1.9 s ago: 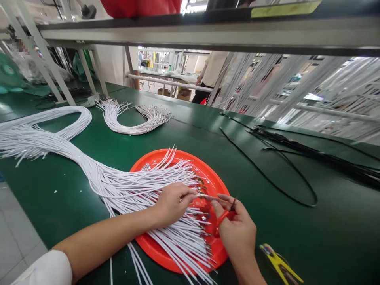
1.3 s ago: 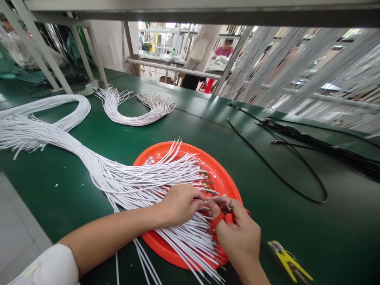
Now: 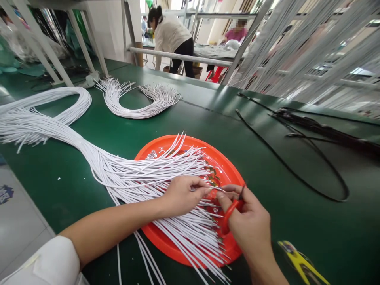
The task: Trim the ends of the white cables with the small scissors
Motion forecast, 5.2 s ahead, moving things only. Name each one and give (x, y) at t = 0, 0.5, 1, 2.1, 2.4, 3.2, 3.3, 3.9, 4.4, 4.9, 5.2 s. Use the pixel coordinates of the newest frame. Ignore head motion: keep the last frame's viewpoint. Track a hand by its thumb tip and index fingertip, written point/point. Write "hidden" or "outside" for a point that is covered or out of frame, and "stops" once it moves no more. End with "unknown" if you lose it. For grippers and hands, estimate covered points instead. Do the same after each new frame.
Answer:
small red-handled scissors: (234, 206) (215, 206) (215, 207) (230, 205) (237, 206) (241, 207) (244, 205) (233, 208) (237, 208) (237, 212) (245, 199)
right hand: (216, 192)/(222, 191) (205, 197)/(205, 199) (202, 199)/(206, 205) (216, 191)/(220, 190) (219, 193)/(223, 190) (218, 195)/(225, 191) (221, 192)/(231, 188) (215, 192)/(225, 194) (217, 192)/(227, 190) (221, 193)/(230, 196) (230, 187)/(239, 189)

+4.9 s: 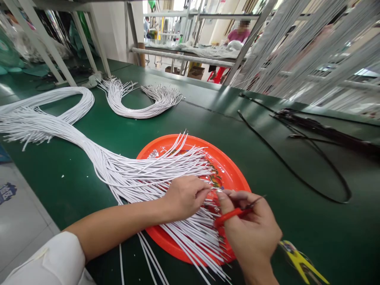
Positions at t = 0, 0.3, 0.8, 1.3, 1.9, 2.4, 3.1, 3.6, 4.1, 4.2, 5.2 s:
small red-handled scissors: (239, 211) (246, 199) (231, 198) (218, 197) (241, 205) (233, 206) (243, 206) (235, 204) (234, 204) (234, 204) (219, 205)
single white cable: hidden hidden hidden (207, 184) (219, 187) (214, 192) (217, 192) (215, 189) (213, 191) (214, 191) (213, 187)
left hand: (208, 189)/(211, 190) (210, 188)/(212, 188) (202, 198)/(200, 202) (197, 193)/(206, 189) (211, 192)/(218, 189) (209, 192)/(214, 195) (211, 194)/(215, 197) (209, 191)/(212, 192) (208, 192)/(211, 195) (209, 192)/(212, 194) (210, 189)/(214, 189)
right hand: (222, 193)/(231, 196) (231, 187)/(240, 190) (220, 189)/(223, 188) (214, 193)/(216, 185) (223, 189)/(231, 188) (224, 197)/(223, 193) (224, 190)/(232, 189) (220, 189)/(227, 189) (219, 191)/(224, 191) (219, 190)/(225, 190) (208, 198)/(209, 200)

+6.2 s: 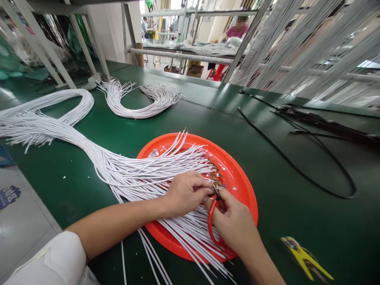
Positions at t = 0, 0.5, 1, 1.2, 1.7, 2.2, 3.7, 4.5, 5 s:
small red-handled scissors: (216, 203) (244, 203) (237, 201) (237, 202) (236, 202) (234, 202) (218, 205) (239, 204) (234, 204)
right hand: (206, 198)/(212, 205) (225, 187)/(231, 186) (220, 187)/(227, 189) (222, 187)/(228, 189) (218, 187)/(227, 188) (220, 190)/(226, 190) (205, 198)/(208, 203) (219, 189)/(227, 187) (219, 191)/(225, 191)

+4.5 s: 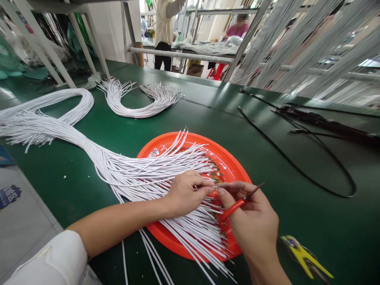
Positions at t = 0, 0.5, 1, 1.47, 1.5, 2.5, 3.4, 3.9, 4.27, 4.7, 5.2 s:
small red-handled scissors: (240, 203) (234, 203) (228, 204) (232, 204) (233, 204) (233, 200) (224, 198) (206, 193) (234, 207) (254, 219) (249, 199)
long bundle of white cables: (119, 177) (119, 177) (119, 177) (119, 177) (119, 177) (119, 177) (119, 177) (119, 177) (113, 179) (109, 180) (104, 189)
left hand: (211, 188)/(216, 187) (210, 188)/(216, 188) (209, 189)/(213, 190) (211, 190)/(208, 201) (212, 190)/(209, 200) (207, 183)/(210, 185) (199, 193)/(206, 192) (191, 187)/(193, 186) (198, 234)/(178, 209) (187, 263)/(179, 223) outside/(169, 262)
right hand: (219, 189)/(228, 187) (220, 191)/(225, 191) (217, 191)/(224, 191) (221, 191)/(222, 186) (221, 190)/(222, 185) (222, 188)/(226, 187) (217, 190)/(216, 184) (202, 192)/(200, 185) (226, 201)/(226, 193) (243, 216)/(249, 205) (240, 198)/(246, 190)

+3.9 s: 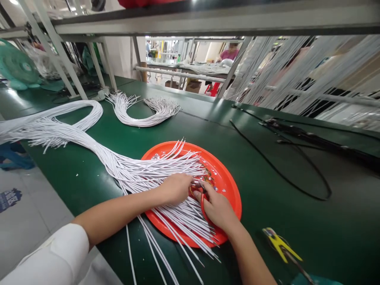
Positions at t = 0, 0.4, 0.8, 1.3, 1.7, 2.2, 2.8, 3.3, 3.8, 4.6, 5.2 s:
small red-handled scissors: (200, 192) (223, 203) (241, 216) (238, 199) (239, 201) (239, 201) (242, 206) (237, 208) (240, 201) (227, 202) (227, 203)
long bundle of white cables: (123, 176) (120, 177) (117, 177) (114, 183) (113, 181) (119, 177) stops
single white cable: hidden hidden hidden hidden hidden hidden (190, 177) (208, 190) (206, 184) (207, 194) (205, 193)
left hand: (187, 186)/(189, 186) (192, 223)/(176, 205) (182, 245)/(177, 217) (167, 277)/(168, 245) (158, 277)/(182, 254) (180, 198)/(181, 198) (187, 182)/(186, 183) (203, 190)/(204, 194) (201, 186)/(208, 183) (203, 193)/(207, 194) (200, 193)/(204, 199)
right hand: (197, 190)/(196, 185) (216, 197)/(217, 192) (232, 212)/(237, 204) (230, 197)/(235, 191) (228, 196)/(235, 193) (229, 196)/(235, 194) (232, 195)/(239, 196) (219, 193)/(226, 190) (220, 184)/(228, 182) (210, 189)/(217, 188) (207, 193)/(213, 190)

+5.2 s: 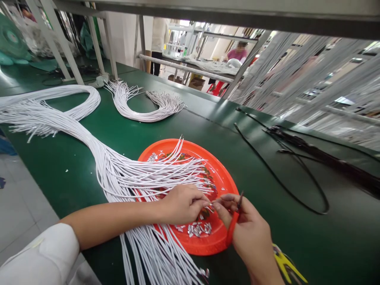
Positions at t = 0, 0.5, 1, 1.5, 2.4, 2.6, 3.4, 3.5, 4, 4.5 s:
small red-handled scissors: (236, 217) (233, 215) (231, 217) (211, 213) (209, 213) (209, 212) (218, 213) (217, 213) (226, 222) (227, 227)
single white cable: (211, 203) (205, 200) (210, 201) (208, 195) (206, 197) (205, 194) (201, 203) (203, 203) (207, 208) (209, 208)
left hand: (206, 203)/(210, 209) (205, 196)/(208, 199) (206, 201)/(210, 203) (205, 194)/(208, 196) (206, 198)/(207, 201) (204, 193)/(205, 196) (198, 203)/(202, 206) (198, 205)/(203, 209) (202, 206)/(204, 211) (206, 217)/(209, 222)
right hand: (214, 204)/(220, 200) (213, 200)/(220, 200) (216, 200)/(223, 198) (203, 203)/(201, 203) (201, 204)/(199, 204) (200, 204)/(199, 204) (217, 213)/(207, 202) (214, 214)/(208, 203) (215, 210)/(213, 206) (213, 220)/(214, 220)

